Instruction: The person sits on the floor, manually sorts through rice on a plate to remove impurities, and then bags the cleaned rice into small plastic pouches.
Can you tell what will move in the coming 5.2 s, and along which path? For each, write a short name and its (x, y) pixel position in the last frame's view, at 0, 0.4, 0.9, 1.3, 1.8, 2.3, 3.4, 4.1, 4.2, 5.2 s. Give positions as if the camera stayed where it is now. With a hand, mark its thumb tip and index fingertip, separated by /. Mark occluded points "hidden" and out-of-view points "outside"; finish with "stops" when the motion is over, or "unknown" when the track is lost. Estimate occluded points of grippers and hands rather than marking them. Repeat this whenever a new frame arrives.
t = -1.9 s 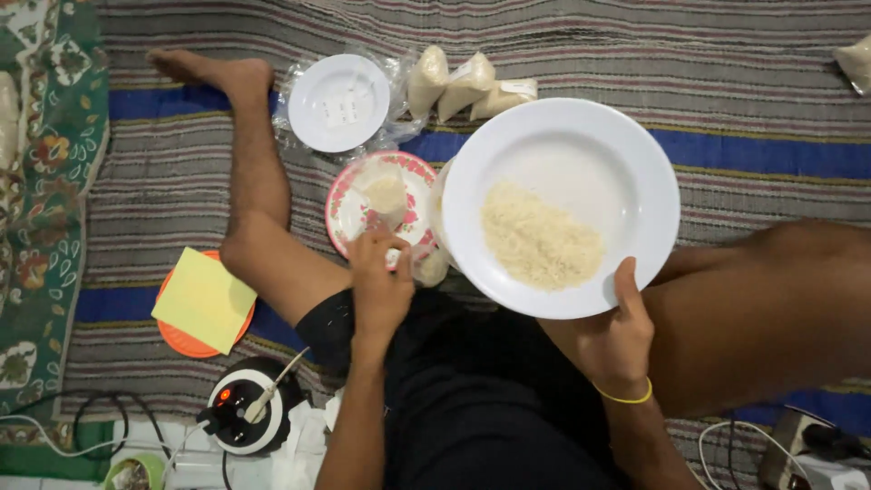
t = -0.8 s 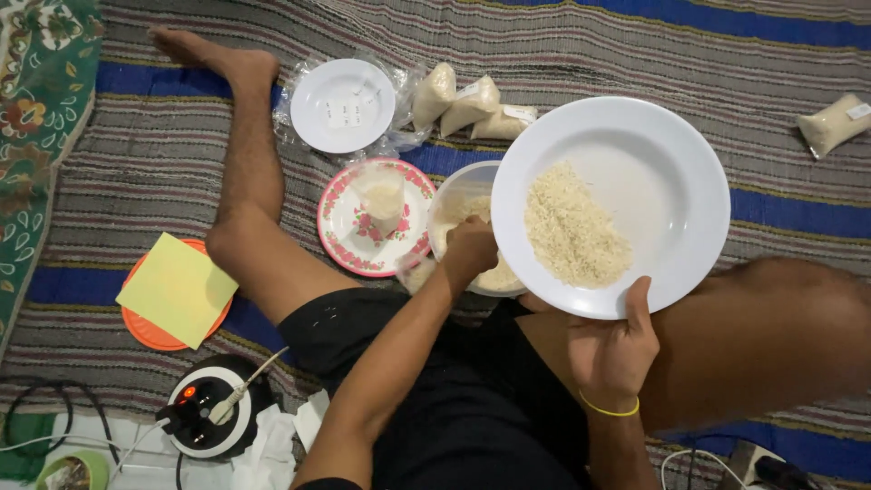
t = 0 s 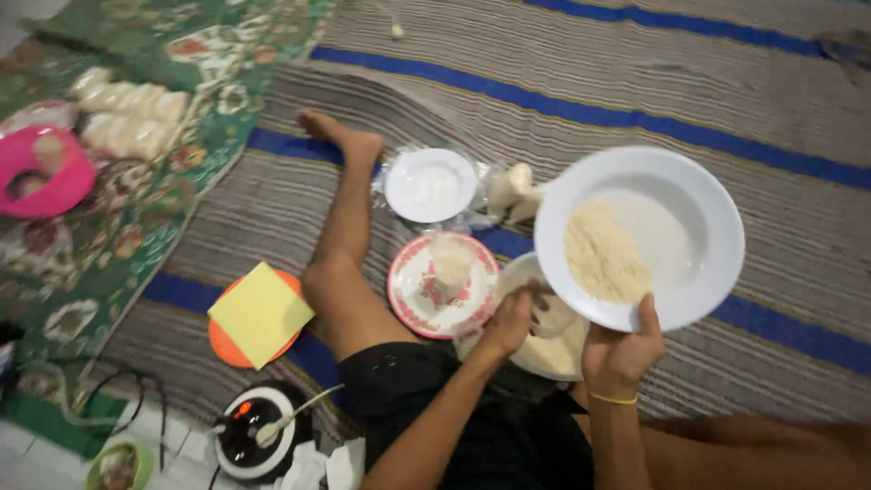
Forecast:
large white plate: (640, 238) (622, 250) (616, 254) (626, 245) (628, 239) (622, 241) (613, 246) (610, 247) (612, 246) (603, 241)
small clear plastic cup: (548, 313) (561, 314) (576, 328) stops
left hand: (532, 288)/(544, 302) (537, 309)/(548, 290) (561, 299)/(564, 305) (584, 313)/(547, 277) (601, 313)/(593, 275) (611, 316)/(615, 285) (590, 288)/(593, 258) (597, 335)/(610, 306) (591, 323)/(602, 294) (585, 293)/(592, 269)
right hand: (657, 299)/(647, 276) (634, 305)/(623, 289) (642, 302)/(629, 296) (636, 302)/(604, 334) (656, 276)/(619, 275) (650, 274)/(615, 283) (639, 294)/(618, 286) (636, 297)/(607, 284) (640, 293)/(610, 280) (631, 295)/(609, 285)

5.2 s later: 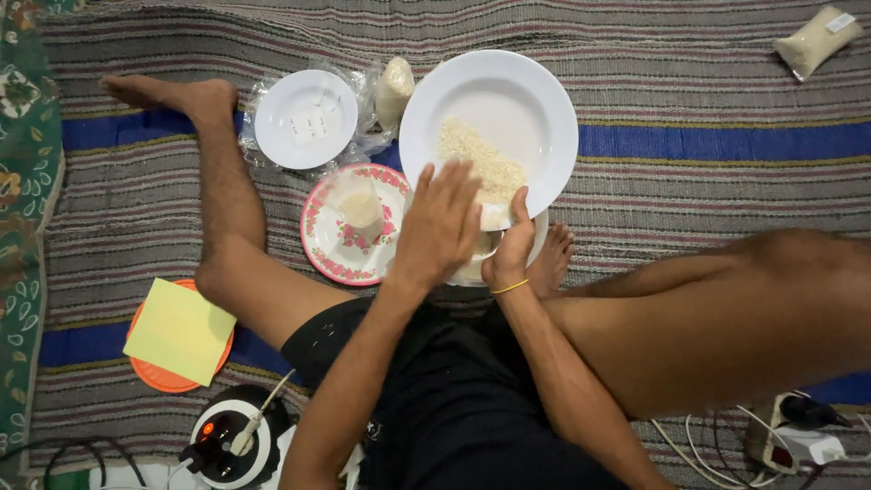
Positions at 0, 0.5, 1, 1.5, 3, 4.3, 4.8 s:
left hand: (479, 205)/(480, 176) (495, 223)/(489, 190) (490, 243)/(500, 218) (491, 209)/(490, 185) (482, 218)/(495, 193) (472, 212)/(496, 183) (477, 217)/(501, 185)

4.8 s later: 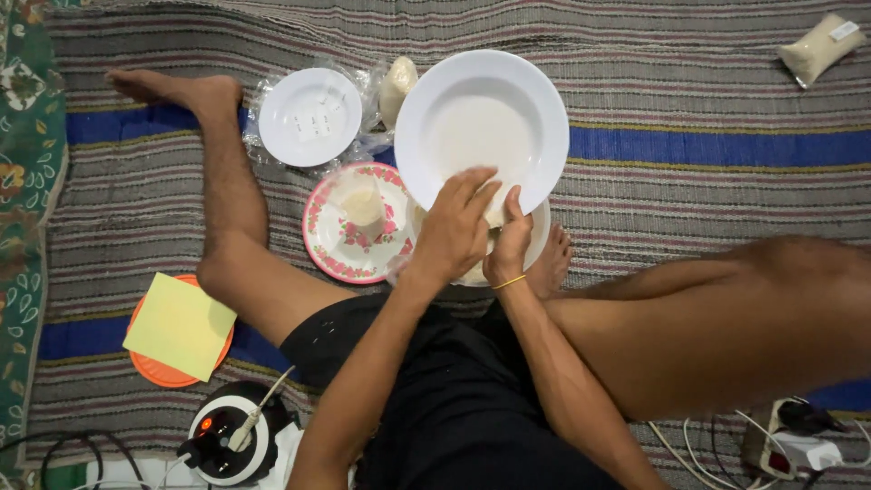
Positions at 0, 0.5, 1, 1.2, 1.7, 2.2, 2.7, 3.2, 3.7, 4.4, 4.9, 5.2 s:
large white plate: (482, 137) (473, 143) (475, 143) (478, 144) (485, 142) (487, 139) (497, 138) (496, 135) (493, 134) (498, 135) stops
left hand: (478, 213)/(502, 181) (462, 206)/(476, 179) (486, 214)/(501, 189) (486, 240)/(502, 217) (467, 220)/(482, 198) (482, 224)/(492, 197) (479, 241)/(497, 220) (482, 213)/(494, 186) (486, 215)/(497, 185) (465, 221)/(471, 201) (476, 244)/(484, 208) (500, 267)/(498, 227)
right hand: (522, 179)/(508, 187) (517, 186)/(502, 189) (519, 186)/(505, 194) (525, 185)/(511, 191) (525, 184)/(512, 188) (523, 184)/(512, 191) (528, 187)/(517, 193) (526, 181)/(516, 189) (525, 180)/(514, 189) (520, 184)/(519, 186) (527, 183)/(520, 189) (533, 182)/(528, 186)

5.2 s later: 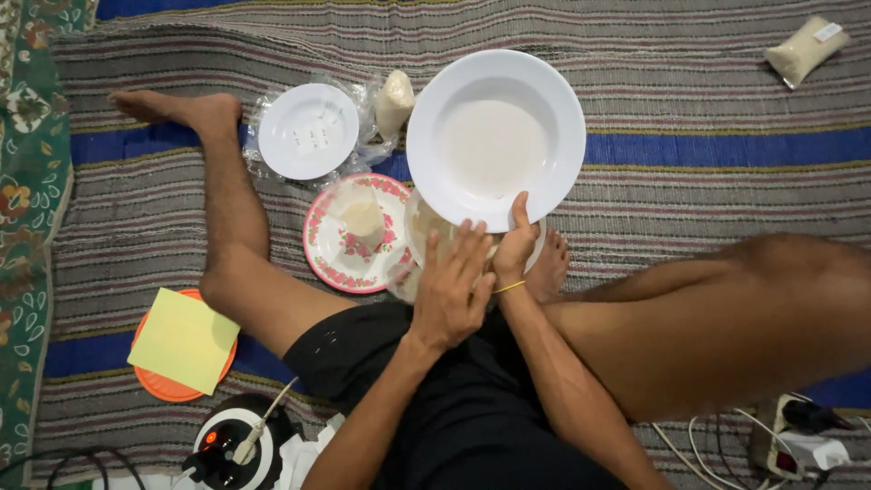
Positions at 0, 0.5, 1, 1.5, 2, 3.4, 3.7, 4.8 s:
large white plate: (495, 142) (494, 144) (495, 136) (480, 132) (461, 137) (513, 127) (510, 124) (462, 129)
small clear plastic cup: (478, 247) (475, 243) (472, 240) (466, 238) (460, 241) (451, 234) (456, 242) (461, 242)
left hand: (494, 272)/(490, 234) (497, 251)/(491, 220) (487, 269)/(443, 221) (485, 249)/(460, 216) (452, 223)/(448, 209) (460, 235)/(443, 210) (478, 253)/(449, 220) (480, 236)/(462, 220)
right hand: (525, 188)/(520, 193) (520, 181)/(511, 186) (523, 180)/(517, 180) (500, 185)/(504, 181) (477, 197)/(486, 192) (541, 198)/(541, 194) (535, 196)/(539, 192) (501, 207)/(498, 210)

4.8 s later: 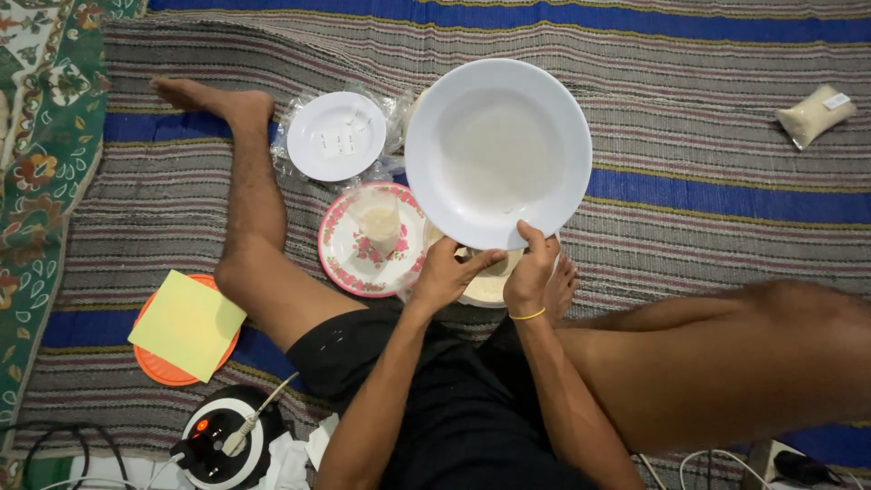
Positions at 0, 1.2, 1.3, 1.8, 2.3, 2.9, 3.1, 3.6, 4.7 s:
large white plate: (498, 154) (501, 156) (509, 157) (532, 164) (542, 181) (502, 235) (490, 242) stops
small clear plastic cup: (483, 260) (488, 261) (488, 261) (486, 256) (435, 257) (386, 295) (383, 297) (374, 298) (325, 244)
left hand: (503, 257)/(484, 240) (504, 270)/(484, 241) (503, 268)/(487, 240) (499, 257)/(477, 235) (437, 255)/(429, 232) (363, 283)/(385, 272) (361, 289)/(384, 275) (339, 291)/(374, 272) (302, 233)/(311, 221)
right hand: (526, 231)/(520, 234) (526, 221)/(514, 247) (534, 221)/(516, 248) (567, 224)/(560, 224) (560, 233)/(556, 228) (506, 275)/(526, 265) (504, 302)/(524, 260) (496, 344)/(545, 286) (366, 243)/(366, 220)

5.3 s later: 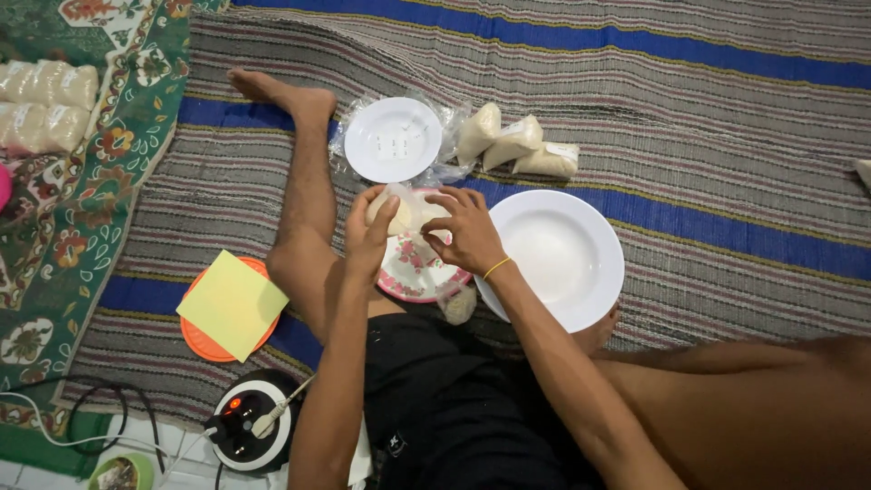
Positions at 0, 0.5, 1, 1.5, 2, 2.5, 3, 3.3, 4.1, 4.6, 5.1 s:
small clear plastic cup: (391, 211) (394, 204) (395, 200) (396, 200) (400, 196) (403, 196) (406, 196) (409, 197) (391, 195) (367, 264) (393, 271)
left hand: (398, 197)/(387, 189) (414, 194)/(398, 184) (418, 196)/(398, 183) (421, 199)/(401, 183) (427, 197)/(407, 179) (429, 201)/(410, 182) (434, 203)/(414, 182) (437, 206)/(416, 182) (410, 191)/(392, 172) (331, 257)/(364, 244) (360, 261)/(389, 252)
right hand: (427, 238)/(428, 234) (428, 239)/(425, 235) (427, 238)/(426, 234) (428, 238)/(426, 235) (426, 239)/(425, 235) (426, 239)/(424, 235) (427, 238)/(424, 235) (426, 239)/(424, 235) (428, 236)/(425, 231) (434, 233)/(429, 232) (455, 202)/(439, 194)

